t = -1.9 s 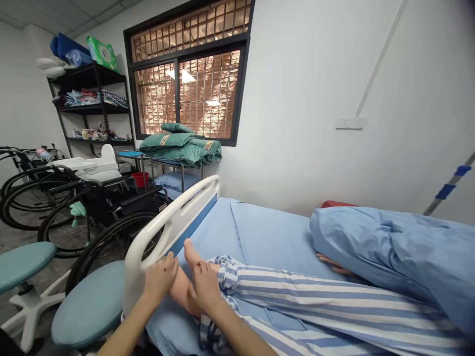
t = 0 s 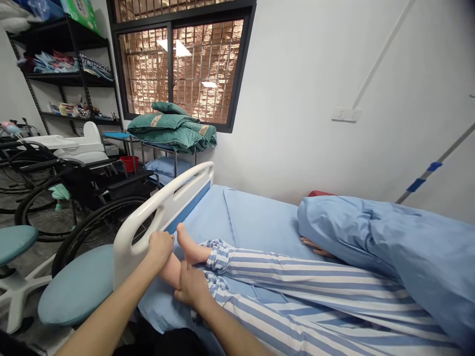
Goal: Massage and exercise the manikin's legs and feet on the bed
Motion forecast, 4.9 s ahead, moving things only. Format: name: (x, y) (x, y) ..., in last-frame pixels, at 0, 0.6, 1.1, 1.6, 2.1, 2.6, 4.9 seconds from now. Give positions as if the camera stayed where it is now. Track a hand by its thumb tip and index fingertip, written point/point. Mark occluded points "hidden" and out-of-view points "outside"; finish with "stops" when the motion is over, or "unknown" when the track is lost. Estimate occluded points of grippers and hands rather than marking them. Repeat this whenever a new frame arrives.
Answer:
manikin's bare foot: (189, 246) (189, 246) (189, 246) (189, 246) (189, 246) (189, 246) (188, 234)
right hand: (180, 293)/(182, 271) (179, 292)/(182, 270) (178, 292)/(182, 270) (179, 293)/(182, 271) (178, 292)/(183, 270) (178, 292)/(182, 271) (188, 262)/(196, 251)

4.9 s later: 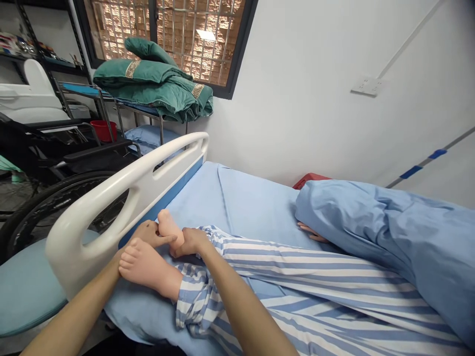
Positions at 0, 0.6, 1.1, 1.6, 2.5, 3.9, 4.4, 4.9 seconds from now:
manikin's bare foot: (169, 228) (170, 229) (169, 229) (169, 229) (169, 230) hidden (174, 239) (174, 239)

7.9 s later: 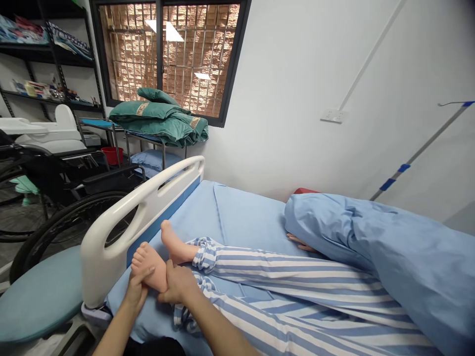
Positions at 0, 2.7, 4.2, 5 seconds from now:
left hand: (154, 267)/(150, 259) (191, 280)/(191, 283) (188, 284)/(196, 276) (188, 279)/(192, 276)

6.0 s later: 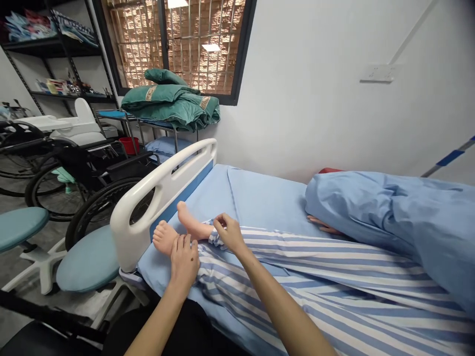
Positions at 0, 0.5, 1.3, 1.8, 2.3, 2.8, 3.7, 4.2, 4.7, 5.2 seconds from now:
left hand: (193, 250)/(197, 243) (217, 228)/(215, 221) (225, 218)/(223, 223) (222, 218)/(220, 224) (233, 203)/(232, 213) (233, 213)/(233, 222) (248, 206)/(247, 215) (243, 214)/(242, 224) (240, 218)/(239, 226) (255, 211)/(255, 221)
right hand: (217, 221)/(214, 223) (231, 213)/(228, 213) (230, 212)/(229, 220) (228, 209)/(231, 218) (238, 206)/(236, 216) (237, 205)/(239, 216) (254, 207)/(252, 217) (248, 209)/(249, 219) (251, 213)/(251, 223) (260, 209)/(260, 219)

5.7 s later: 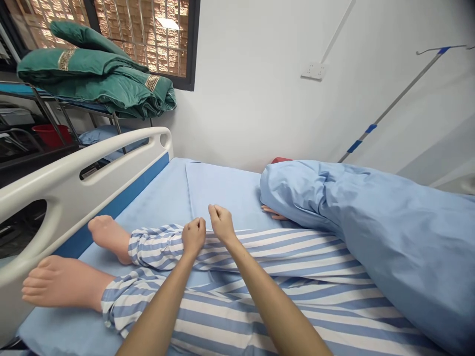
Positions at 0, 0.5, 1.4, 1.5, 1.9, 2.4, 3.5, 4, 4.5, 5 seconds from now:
left hand: (202, 220)/(204, 231) (208, 221)/(207, 231) (220, 217)/(223, 226) (220, 218)/(223, 226) (222, 219)/(224, 230) (144, 272)/(135, 291) (126, 287)/(128, 286) (133, 278)/(132, 283) (160, 211)/(160, 222) (153, 234)/(153, 239)
right hand: (210, 207)/(214, 220) (219, 214)/(221, 227) (227, 207)/(231, 219) (232, 206)/(234, 219) (224, 220)/(223, 227) (224, 220)/(223, 228) (168, 222)/(174, 238) (161, 214)/(168, 228) (168, 215)/(169, 228) (156, 213)/(163, 228)

